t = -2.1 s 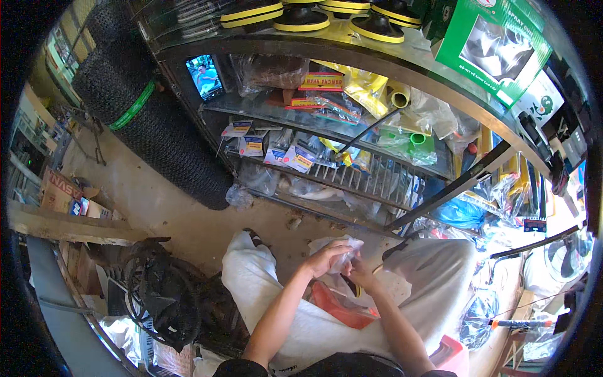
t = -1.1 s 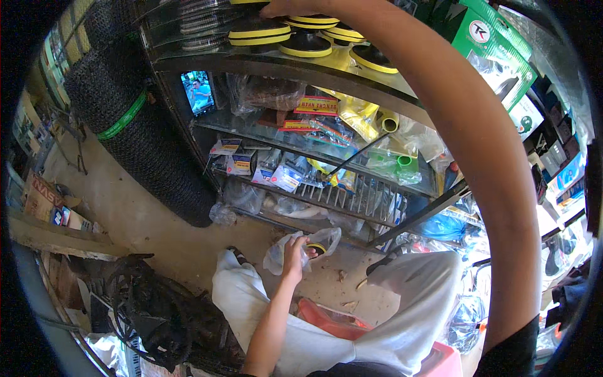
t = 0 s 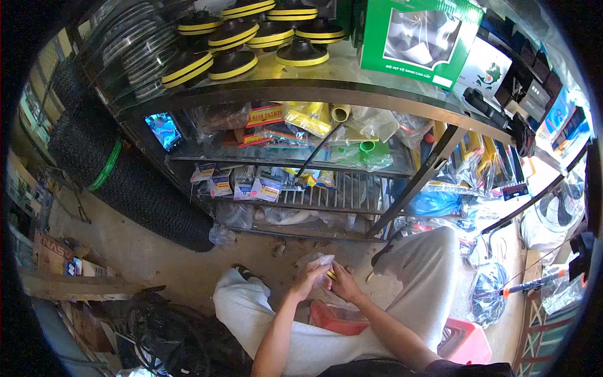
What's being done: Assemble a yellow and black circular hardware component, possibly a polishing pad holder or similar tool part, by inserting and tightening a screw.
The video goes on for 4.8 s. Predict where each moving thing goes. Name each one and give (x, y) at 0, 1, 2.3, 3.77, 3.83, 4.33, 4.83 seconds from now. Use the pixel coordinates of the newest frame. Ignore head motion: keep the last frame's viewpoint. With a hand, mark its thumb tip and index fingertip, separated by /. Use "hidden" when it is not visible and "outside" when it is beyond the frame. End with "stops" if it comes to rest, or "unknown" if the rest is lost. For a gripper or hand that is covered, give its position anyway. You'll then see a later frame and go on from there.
clear plastic bag: (318, 270) (316, 268) (300, 260) (254, 264) stops
left hand: (327, 267)/(334, 262) (315, 258)/(318, 259) (274, 252)/(273, 258) (208, 266)/(214, 267) (210, 266)/(217, 267) (209, 260)/(215, 263) (210, 261)/(216, 263)
right hand: (326, 280)/(329, 261) (337, 287)/(335, 281) (293, 42)/(312, 33) (314, 49)/(323, 58) (337, 78)/(345, 87) (401, 129)/(408, 141) (388, 135)/(395, 144)

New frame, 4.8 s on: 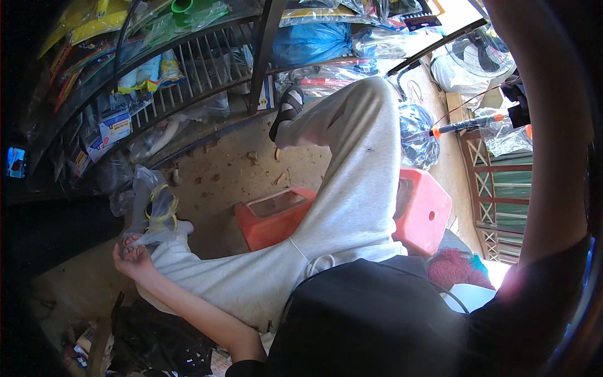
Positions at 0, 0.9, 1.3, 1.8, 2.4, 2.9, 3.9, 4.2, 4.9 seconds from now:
clear plastic bag: (151, 209) (148, 207) (150, 196) (149, 188) (154, 187) (145, 192) (147, 201) (155, 202) (149, 188)
yellow and black polishing pad pair: hidden hidden hidden hidden hidden hidden (175, 185) (197, 191) hidden
left hand: (115, 244)/(121, 241) (112, 244)/(120, 240) (120, 231)/(125, 220) (121, 214)/(125, 204) (125, 215)/(129, 206) (124, 207)/(129, 202) (125, 211)/(131, 206) (134, 203)/(144, 182) (129, 197)/(135, 189)

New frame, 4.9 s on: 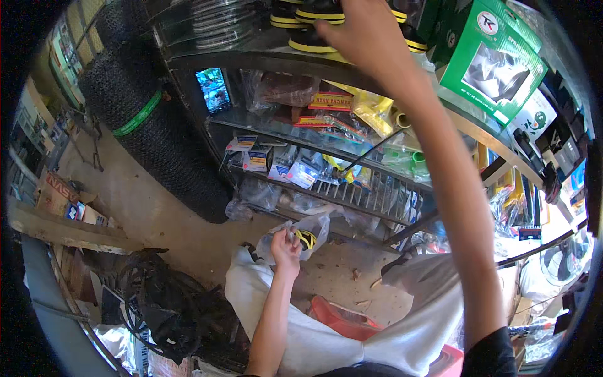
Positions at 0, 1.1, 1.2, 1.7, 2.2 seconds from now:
clear plastic bag: (301, 238) (292, 242) (291, 242) (283, 248) (325, 261)
right hand: (327, 25)/(335, 1) (351, 3)/outside outside (328, 246)/(321, 220) (340, 265)/(339, 259)

